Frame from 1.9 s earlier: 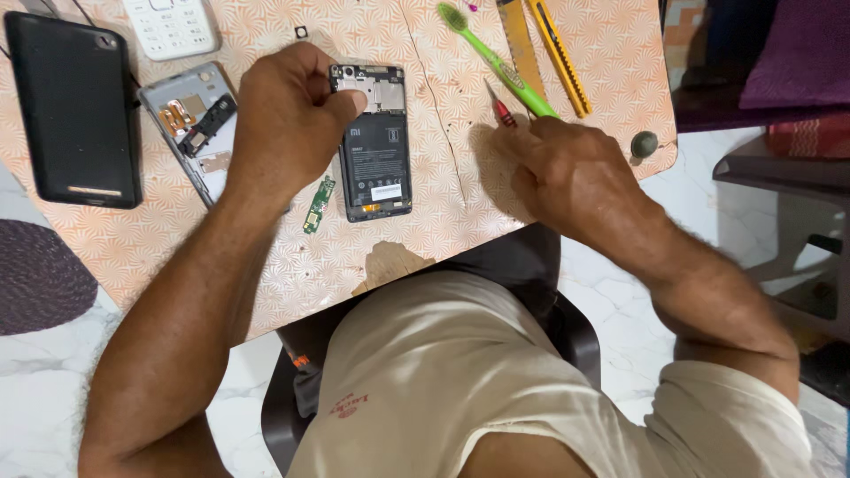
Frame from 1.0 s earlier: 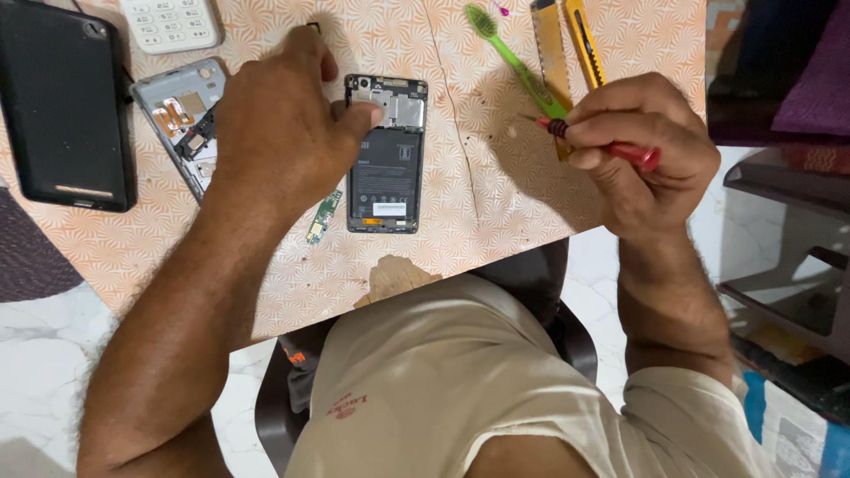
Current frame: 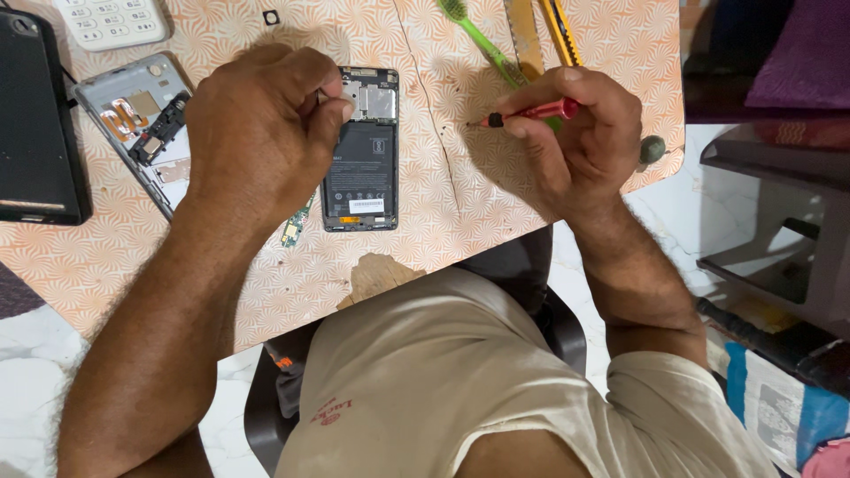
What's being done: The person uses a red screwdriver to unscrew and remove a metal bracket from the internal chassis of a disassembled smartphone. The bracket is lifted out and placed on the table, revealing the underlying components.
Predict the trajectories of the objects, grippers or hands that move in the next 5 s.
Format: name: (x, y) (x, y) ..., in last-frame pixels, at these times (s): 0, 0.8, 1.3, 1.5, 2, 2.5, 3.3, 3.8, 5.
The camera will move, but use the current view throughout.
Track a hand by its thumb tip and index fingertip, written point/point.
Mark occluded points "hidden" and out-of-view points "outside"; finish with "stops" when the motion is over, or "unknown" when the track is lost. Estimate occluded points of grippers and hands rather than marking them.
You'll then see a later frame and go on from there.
red screwdriver: (531, 114) (519, 51) (516, 51) (514, 53) (511, 52) (507, 57) (498, 92) (503, 95) (504, 116)
left hand: (343, 101)/(332, 98) (423, 151)/(415, 117) (413, 144)/(406, 121) (407, 137)/(400, 132) (397, 137)/(393, 134) (401, 138)/(393, 137) (390, 125)/(379, 123) (392, 126)/(380, 127) (395, 138)/(388, 134)
right hand: (513, 119)/(570, 74) (525, 46)/outside (521, 43)/outside (517, 47)/outside (507, 48)/outside (502, 57)/outside (486, 101)/(575, 27) (490, 103)/(581, 32) (497, 122)/(589, 61)

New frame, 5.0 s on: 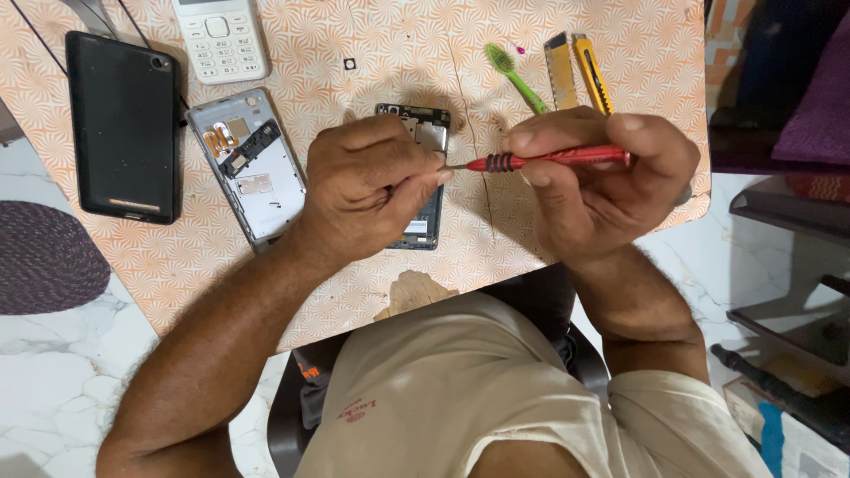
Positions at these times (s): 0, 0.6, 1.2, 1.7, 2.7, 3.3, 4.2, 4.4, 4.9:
red screwdriver: (545, 159) (537, 158) (507, 108) (485, 100) (467, 126) (459, 128) stops
left hand: (443, 171)/(439, 167) (442, 166)/(427, 149) (396, 216)/(383, 139) (401, 225)/(367, 135) (398, 217)/(389, 141) stops
right hand: (537, 164)/(622, 120) (525, 165)/(608, 124) (495, 118)/(554, 64) (480, 112)/(529, 56) (457, 137)/(483, 87) (447, 139)/(471, 93) (440, 140)/(465, 95) stops

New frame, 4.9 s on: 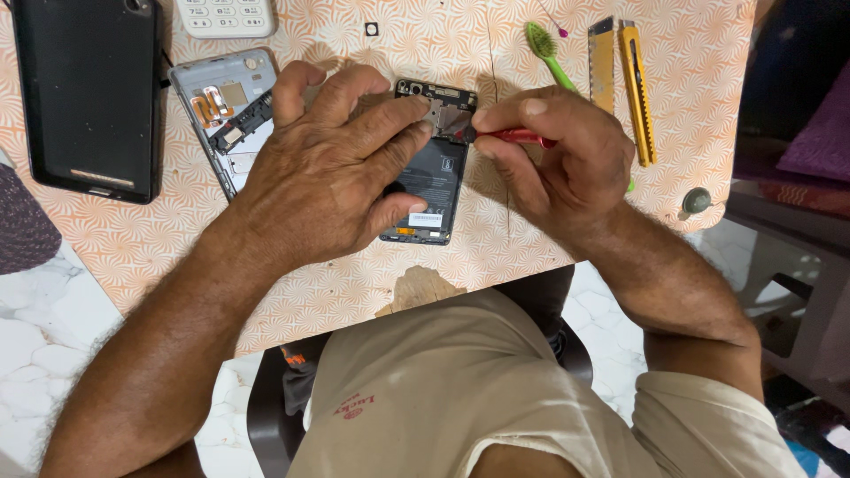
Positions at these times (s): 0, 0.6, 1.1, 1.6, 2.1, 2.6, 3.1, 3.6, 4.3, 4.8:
red screwdriver: (507, 134) (493, 134) (467, 145) (459, 150) hidden hidden hidden hidden hidden hidden
right hand: (479, 143)/(529, 102) (468, 141)/(518, 107) (454, 166)/(484, 137) (459, 153)/(466, 128) (467, 173)/(472, 148) (487, 149)/(478, 133) (458, 188)/(467, 142) (459, 162)/(458, 133) (476, 154)/(464, 148) (457, 162)/(439, 142)

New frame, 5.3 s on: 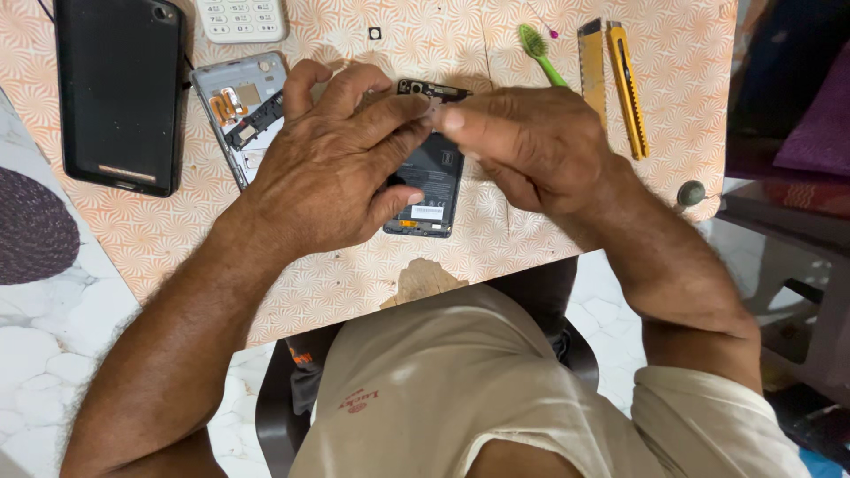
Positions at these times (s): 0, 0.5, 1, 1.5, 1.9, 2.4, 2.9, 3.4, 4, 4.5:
red screwdriver: hidden hidden hidden hidden hidden hidden (500, 116) (542, 100) (595, 81) (610, 109)
left hand: (419, 210)/(425, 129) (415, 207)/(421, 129) (413, 206)/(420, 129) (410, 202)/(422, 124) (412, 196)/(416, 123) (409, 195)/(416, 126) (407, 194)/(418, 123) (401, 193)/(416, 120) (406, 186)/(419, 119) (410, 180)/(418, 123)
right hand: (456, 145)/(448, 115) (459, 138)/(451, 117) (447, 146)/(446, 118) (451, 147)/(457, 118) (452, 143)/(456, 116) (440, 141)/(434, 118) (462, 131)/(451, 117) (454, 133)/(443, 122) (562, 82)/(598, 27) (585, 104)/(644, 65)

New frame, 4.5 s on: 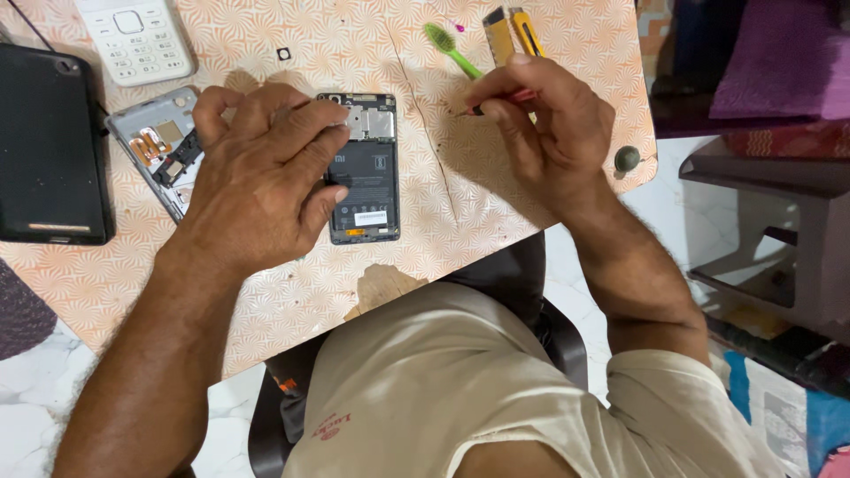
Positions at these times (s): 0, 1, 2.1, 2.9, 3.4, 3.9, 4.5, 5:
red screwdriver: (505, 101) (420, 175) (389, 187) (392, 185) (392, 184) (401, 179) (427, 154) (446, 120)
left hand: (344, 197)/(339, 141) (357, 192)/(335, 173) (346, 190)/(331, 177) (344, 193)/(323, 193) (347, 193)/(319, 195) (349, 195)/(319, 197) (343, 189)/(327, 146) (343, 186)/(334, 148)
right hand: (486, 99)/(518, 55) (422, 170)/(426, 142) (387, 195)/(371, 159) (408, 202)/(415, 147) (408, 202)/(422, 144) (407, 185)/(430, 137) (424, 154)/(439, 108) (439, 127)/(460, 78)

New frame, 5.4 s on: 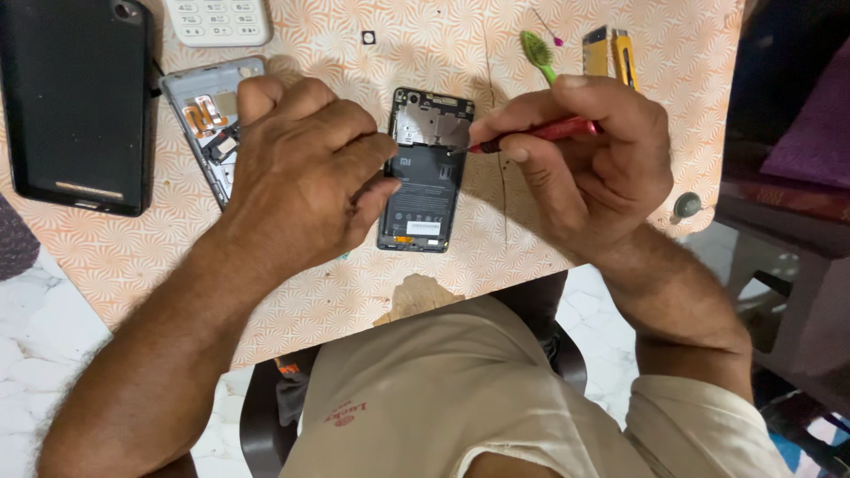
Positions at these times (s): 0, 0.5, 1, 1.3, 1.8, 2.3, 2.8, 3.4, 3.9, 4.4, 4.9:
red screwdriver: (534, 134) (480, 116) (472, 118) (466, 119) hidden hidden hidden hidden hidden hidden hidden
left hand: (397, 191)/(393, 156) (395, 194)/(386, 154) (393, 195)/(384, 153) (392, 194)/(384, 153) (391, 193)/(377, 163) (393, 198)/(391, 167) (386, 219)/(395, 173) stops
right hand: (516, 144)/(565, 88) (453, 125)/(482, 71) (445, 128)/(470, 76) (437, 130)/(464, 80) (404, 187)/(412, 137) (404, 167)/(400, 136) (422, 148)/(420, 124) (410, 176)/(417, 139) (422, 166)/(405, 129) (420, 193)/(417, 160) (409, 173)/(408, 130)

